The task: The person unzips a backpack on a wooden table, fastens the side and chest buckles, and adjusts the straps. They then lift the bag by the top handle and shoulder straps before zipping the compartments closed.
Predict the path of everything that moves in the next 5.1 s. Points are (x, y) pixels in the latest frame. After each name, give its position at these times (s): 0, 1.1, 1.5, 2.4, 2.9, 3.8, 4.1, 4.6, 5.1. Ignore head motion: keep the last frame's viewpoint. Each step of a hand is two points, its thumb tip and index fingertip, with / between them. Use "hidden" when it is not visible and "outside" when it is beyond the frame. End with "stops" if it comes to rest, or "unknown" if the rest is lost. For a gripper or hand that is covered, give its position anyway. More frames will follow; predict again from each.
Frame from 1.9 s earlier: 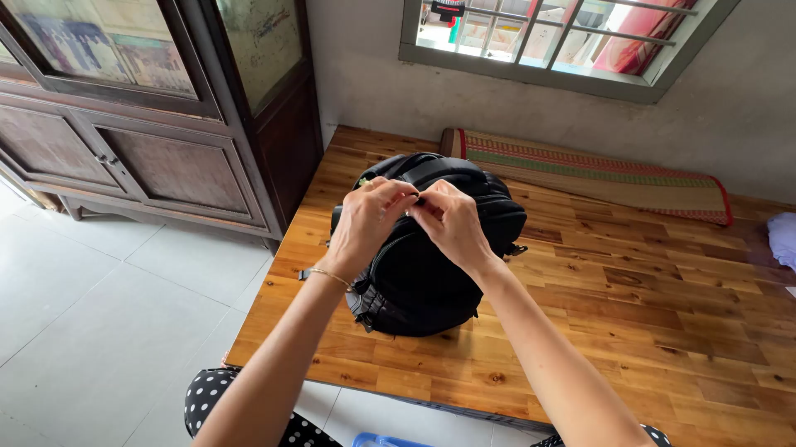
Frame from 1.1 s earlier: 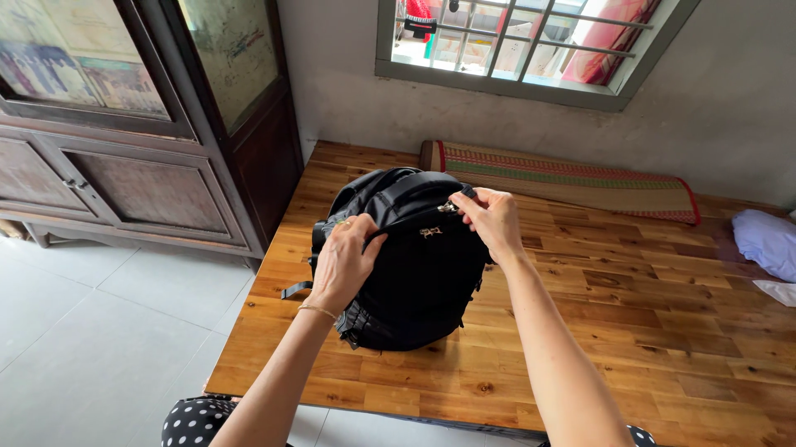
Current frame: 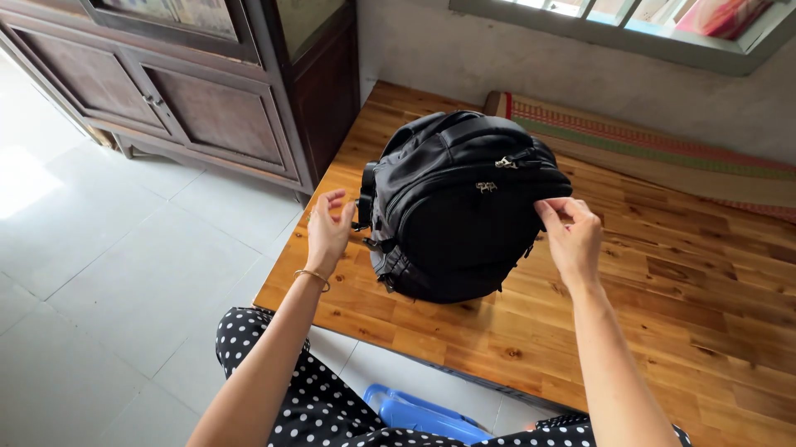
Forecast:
black backpack: (463, 209) (464, 189) (477, 200) (474, 199) (469, 196) stops
left hand: (353, 204)/(341, 194) (413, 290)/(409, 281) (453, 282)/(461, 273) (423, 268)/(415, 256) (432, 273)/(445, 254) (436, 257)/(436, 274) (436, 258)/(440, 265) (437, 258)/(442, 266) (440, 252)/(446, 257)
right hand: (539, 203)/(540, 203) (476, 244)/(507, 175) (535, 238)/(538, 210) (492, 276)/(489, 277) (490, 274)/(485, 276) (487, 271)/(483, 272) stops

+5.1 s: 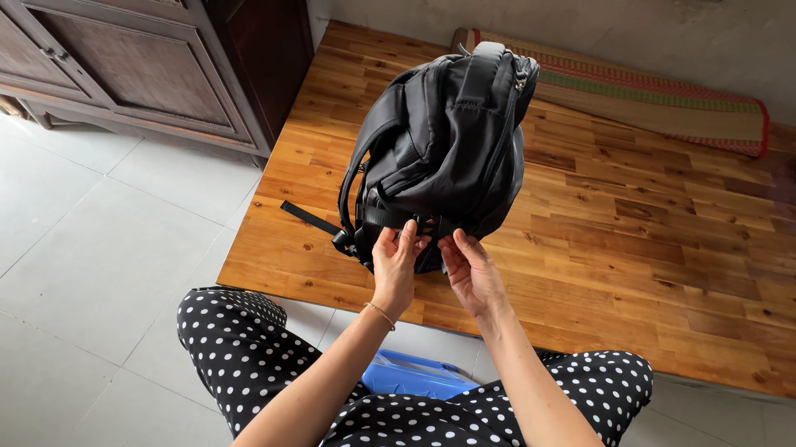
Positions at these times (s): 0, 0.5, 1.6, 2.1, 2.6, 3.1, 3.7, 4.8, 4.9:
left hand: (411, 220)/(418, 225) (422, 220)/(422, 231) (381, 260)/(379, 268) (367, 255)/(375, 266) (387, 276)/(388, 276) (389, 256)/(395, 264) (403, 255)/(403, 267) (415, 252)/(406, 270) (415, 250)/(406, 269)
right hand: (460, 233)/(459, 236) (452, 232)/(455, 237) (442, 271)/(442, 277) (439, 265)/(441, 273) (439, 262)/(440, 268) (435, 260)/(436, 265) (430, 260)/(431, 267) (427, 258)/(426, 262) (430, 260)/(426, 262)

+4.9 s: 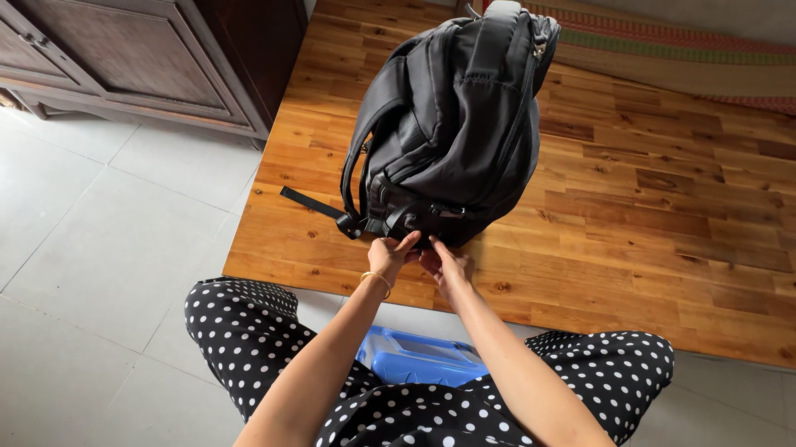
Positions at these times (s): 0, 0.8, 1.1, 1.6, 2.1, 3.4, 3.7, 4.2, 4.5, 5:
black backpack: (450, 124) (453, 132) (454, 138) (454, 142) (454, 134) (438, 89) (427, 97) (418, 95) (432, 105) (455, 119)
left hand: (418, 232)/(410, 252) (412, 234)/(412, 239) (414, 225)/(412, 234) (415, 217)/(414, 225) (420, 220)/(417, 229) (333, 63)/(306, 41) (399, 143)/(328, 132) (358, 133)/(357, 110) (358, 101)/(365, 86) (408, 74)/(409, 76)
right hand: (435, 241)/(431, 243) (443, 239)/(442, 242) (441, 233)/(439, 236) (446, 232)/(443, 233) (452, 246)/(446, 229) (402, 199)/(409, 167) (543, 186)/(527, 190) (517, 123)/(523, 93) (495, 179)/(503, 147) (459, 199)/(469, 200)

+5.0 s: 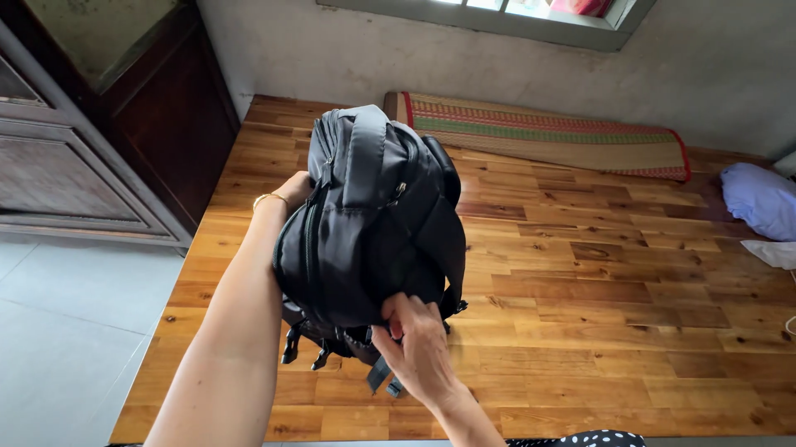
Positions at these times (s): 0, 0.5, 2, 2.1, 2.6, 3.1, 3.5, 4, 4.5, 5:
left hand: (326, 191)/(328, 192) (342, 192)/(345, 190) (344, 243)/(318, 242) (353, 226)/(331, 226) (277, 272)/(290, 284) (356, 353)/(358, 333) (438, 336)/(429, 308) (416, 347)/(408, 344) (334, 322)/(338, 320) (361, 317)/(370, 325)
right hand: (374, 324)/(385, 324) (367, 323)/(378, 324) (422, 295)/(438, 241) (428, 286)/(440, 231) (429, 333)/(430, 313) (432, 330)/(420, 329) (454, 333)/(449, 341) (443, 323)/(426, 326) (444, 323)/(435, 328) (433, 319)/(426, 319)

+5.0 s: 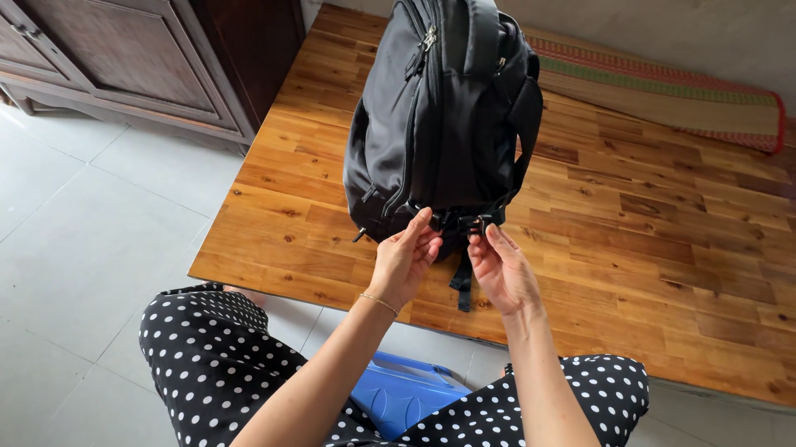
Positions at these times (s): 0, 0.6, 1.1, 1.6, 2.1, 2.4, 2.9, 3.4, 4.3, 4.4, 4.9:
black backpack: (440, 127) (442, 126) (445, 132) (437, 122) (431, 114) (438, 120) (441, 119) (438, 117) (448, 131) stops
left hand: (425, 213)/(431, 223) (435, 208)/(437, 224) (427, 206)/(435, 212) (413, 205)/(421, 203) (408, 199)/(416, 205) (413, 203)/(425, 210) (408, 203)/(420, 207) (405, 199)/(413, 203) (343, 203)/(354, 207) (343, 220)/(351, 220) (386, 264)/(384, 264)
right hand: (493, 228)/(486, 227) (481, 228)/(474, 228) (477, 217)/(468, 215) (464, 204)/(452, 202) (459, 208)/(454, 220) (456, 211)/(457, 223) (456, 211)/(456, 222) (460, 212)/(441, 214) (506, 221)/(494, 223) (512, 228)/(503, 229) (480, 275)/(472, 276)

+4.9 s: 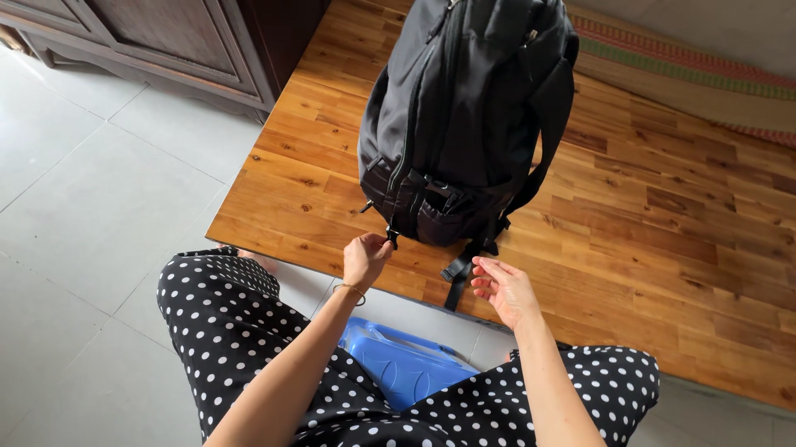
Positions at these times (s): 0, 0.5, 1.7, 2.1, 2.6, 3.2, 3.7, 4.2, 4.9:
black backpack: (463, 114) (454, 121) (448, 123) (449, 129) (449, 132) (447, 134) (446, 129) (455, 119) (459, 118)
left hand: (389, 243)/(387, 244) (403, 266)/(406, 261) (441, 299)/(442, 288) (408, 276)/(403, 265) (477, 283)/(484, 287) (449, 282)/(453, 300) (465, 294)/(476, 289) (538, 309)/(532, 252) (500, 303)/(500, 283)
right hand: (484, 262)/(476, 262) (460, 261)/(466, 261) (680, 279)/(673, 281) (662, 299)/(663, 302) (588, 372)/(578, 382) (499, 307)/(496, 306) (612, 303)/(615, 299) (597, 303)/(595, 297) (529, 278)/(528, 266)

